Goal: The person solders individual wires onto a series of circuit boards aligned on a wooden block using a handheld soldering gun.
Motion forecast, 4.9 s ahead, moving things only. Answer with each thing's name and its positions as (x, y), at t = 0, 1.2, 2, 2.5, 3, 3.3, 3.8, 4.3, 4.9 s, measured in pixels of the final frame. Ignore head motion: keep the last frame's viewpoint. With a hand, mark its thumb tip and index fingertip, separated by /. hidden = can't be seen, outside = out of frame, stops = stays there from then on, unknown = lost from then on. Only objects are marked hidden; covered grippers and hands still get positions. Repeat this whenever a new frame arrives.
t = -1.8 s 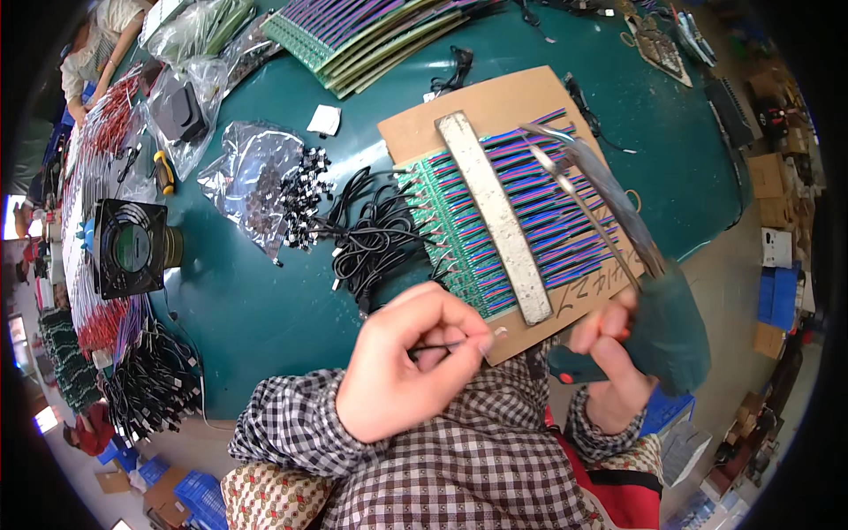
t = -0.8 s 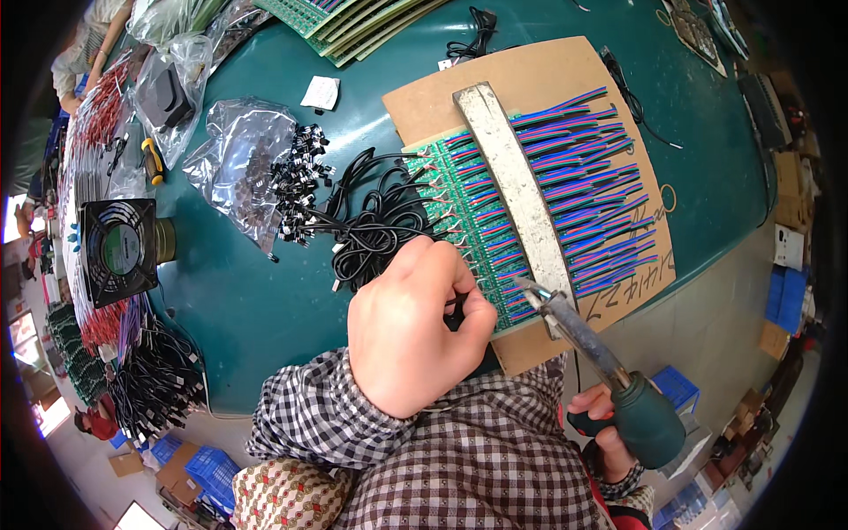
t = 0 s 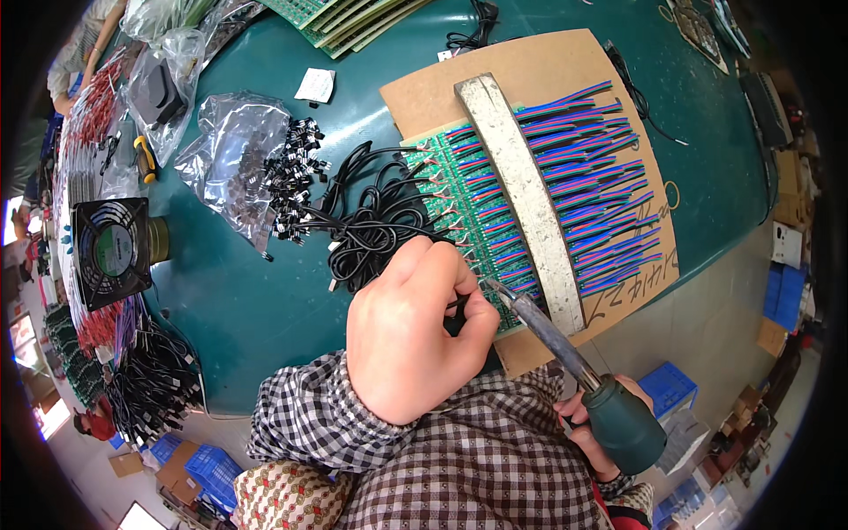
green soldering gun: (604, 397) (617, 403) (604, 401) (640, 389) (724, 288) (715, 298) (764, 300) (710, 273) (659, 301)
black USB cable: (453, 313) (447, 312) (447, 313) (448, 308) hidden hidden hidden (409, 311) (409, 311)
black USB cable: (632, 90) (632, 90) (632, 90) (632, 90) (632, 90) (620, 111) (711, 203) (510, 403) (503, 394)
left hand: (467, 296)/(460, 295) (466, 298)/(463, 295) (465, 301)/(461, 297) (467, 297)/(462, 291) (554, 203)/(589, 158) (617, 99)/(631, 95) (701, 197)/(719, 182) (546, 408)/(584, 367) (513, 400)/(510, 394)
right hand: (551, 438)/(568, 402) (568, 438)/(575, 407) (555, 437)/(565, 408) (617, 428)/(605, 394) (727, 307)/(708, 280) (714, 318)/(697, 291) (741, 312)/(739, 269) (609, 338)/(651, 255) (551, 364)/(591, 302)

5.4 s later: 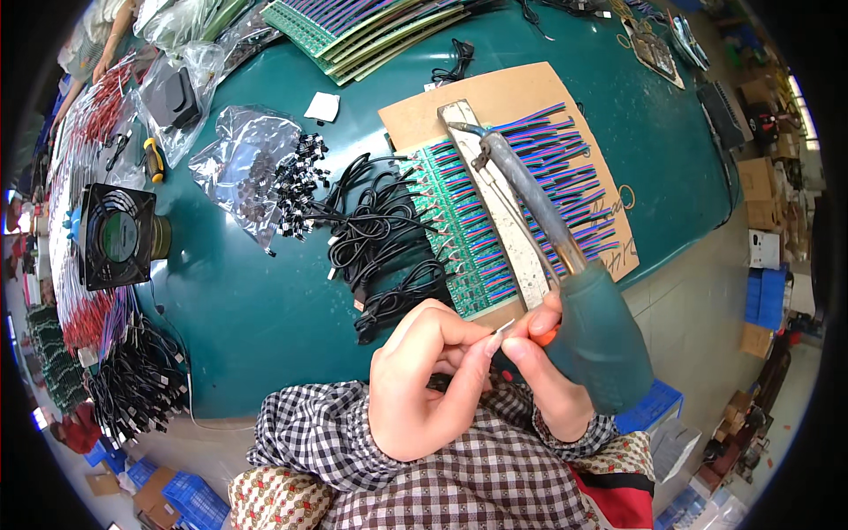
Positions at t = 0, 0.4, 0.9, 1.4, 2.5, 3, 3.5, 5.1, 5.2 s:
green soldering gun: (588, 294) (589, 281) (636, 314) (620, 369) (592, 386) (604, 378) (607, 381) (593, 389) (597, 387)
black USB cable: (448, 376) (458, 373) (434, 310) (443, 307) (442, 307) (441, 307) (435, 310) hidden hidden
left hand: (489, 344)/(486, 340) (484, 363)/(485, 356) (452, 288)/(447, 287) stops
right hand: (509, 344)/(526, 307) (511, 333)/(524, 317) (601, 358)/(588, 310) (591, 410)/(580, 374) (544, 425)/(554, 403) (570, 421)/(569, 396) (581, 419)/(566, 392) (550, 425)/(555, 407) (552, 426)/(557, 406)

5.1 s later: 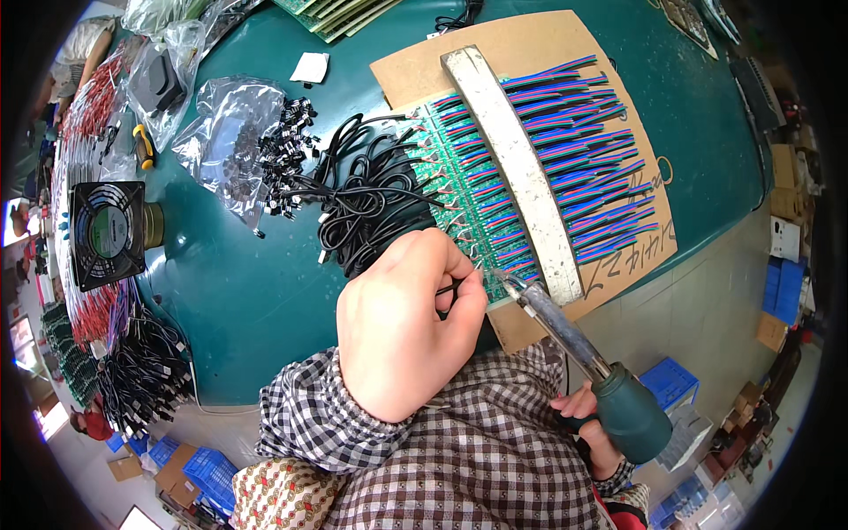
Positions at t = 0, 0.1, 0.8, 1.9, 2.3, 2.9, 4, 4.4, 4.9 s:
green soldering gun: (616, 388) (621, 387) (740, 314) (738, 299) (767, 277) (719, 223) (659, 265) (669, 271) (668, 265)
black USB cable: hidden hidden (683, 89) (677, 83) (675, 402) (549, 396) (547, 349) (501, 346) (490, 356)
right hand: (567, 426)/(573, 404) (569, 428)/(576, 404) (739, 336)/(720, 300) (733, 324)/(720, 290) (740, 338)/(723, 250) (583, 322)/(624, 203) (534, 345)/(578, 278) (546, 310)/(562, 293) (562, 320)/(596, 262)

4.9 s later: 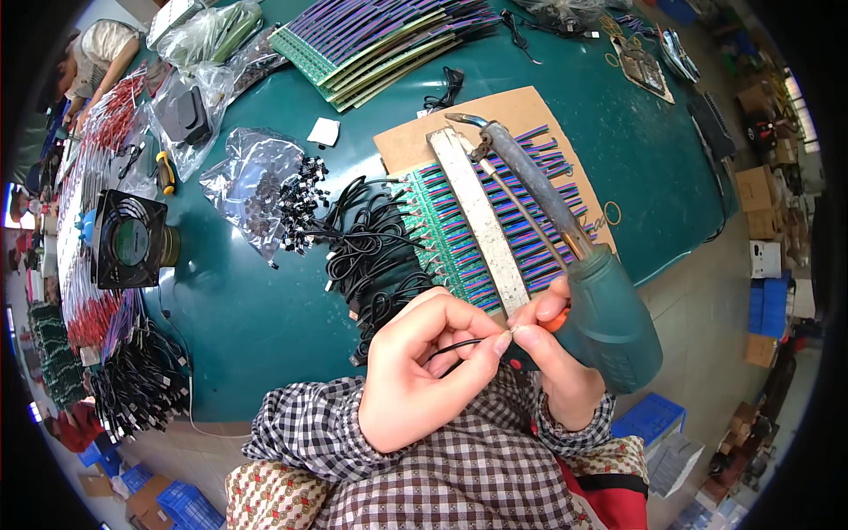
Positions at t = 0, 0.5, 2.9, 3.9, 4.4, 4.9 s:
green soldering gun: (598, 281) (607, 291) (580, 406) (590, 397) (583, 409) (574, 408)
black USB cable: (457, 346) (458, 363) (441, 313) (428, 324) (436, 324) (436, 324)
left hand: (495, 341)/(489, 332) (496, 374)/(495, 355) (440, 312)/(437, 305) (442, 320)/(437, 313) stops
right hand: (515, 329)/(539, 284) (530, 348)/(556, 310) (532, 442)/(546, 405) (560, 432)/(552, 405) (540, 444)/(545, 422) (533, 446)/(542, 413)

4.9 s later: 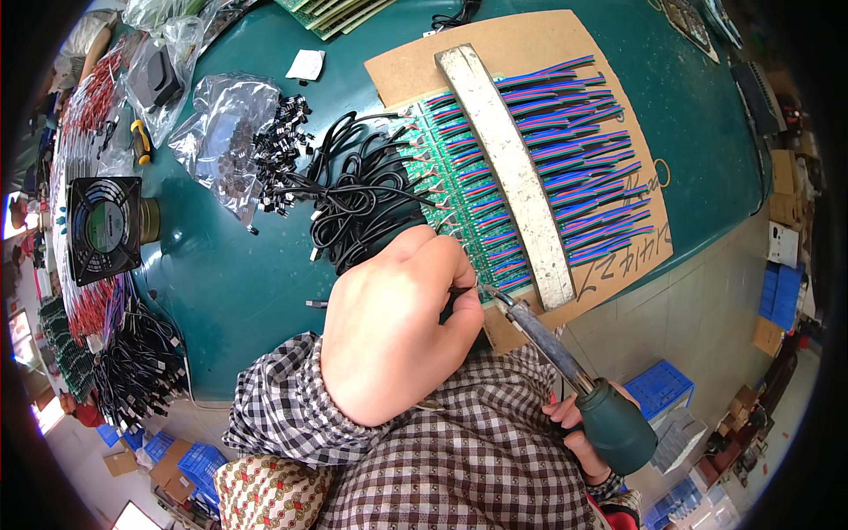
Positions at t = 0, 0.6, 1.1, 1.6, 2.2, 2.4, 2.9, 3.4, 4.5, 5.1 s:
green soldering gun: (600, 401) (623, 399) (605, 399) (603, 396) (632, 392) (670, 364) (722, 284) (710, 297) (690, 201) (648, 269)
black USB cable: hidden hidden hidden hidden hidden hidden outside outside (532, 410) (514, 375)
left hand: (458, 295)/(453, 287) (459, 294)/(454, 286) (458, 294)/(452, 284) (457, 293)/(451, 284) (461, 292)/(452, 281) (458, 295)/(449, 289) (555, 117)/(569, 79) outside (595, 340)/(586, 313) (528, 338)/(522, 319)
right hand: (551, 441)/(565, 401) (577, 442)/(579, 412) (554, 441)/(563, 413) (551, 436)/(562, 410) (594, 437)/(586, 408) (647, 405)/(629, 363) (724, 299)/(707, 268) (710, 312)/(695, 287) (609, 271)/(637, 190) (547, 321)/(573, 276)

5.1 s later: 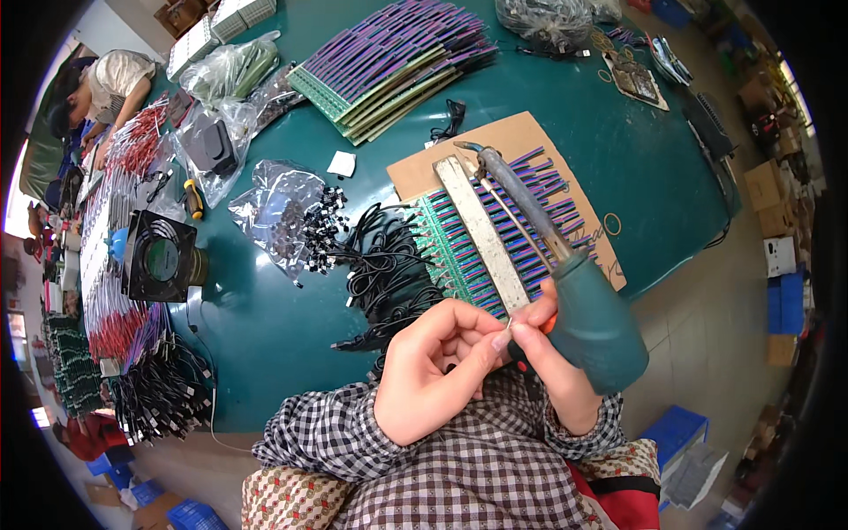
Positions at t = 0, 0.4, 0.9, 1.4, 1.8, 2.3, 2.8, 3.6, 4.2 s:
green soldering gun: (580, 285) (601, 298) (581, 331) (614, 362) (601, 400) (589, 411) (587, 409) (588, 404) (601, 402)
black USB cable: (485, 355) (467, 369) (460, 392) (436, 338) stops
left hand: (497, 340)/(494, 331) (504, 361)/(506, 355) (496, 389)/(495, 384) (459, 336)/(453, 336) stops
right hand: (513, 334)/(526, 299) (534, 349)/(554, 305) (519, 386)/(535, 348) (576, 407)/(578, 367) (570, 438)/(567, 406) (544, 445)/(556, 429) (547, 443)/(556, 425) (556, 440)/(560, 420) (574, 440)/(560, 412)

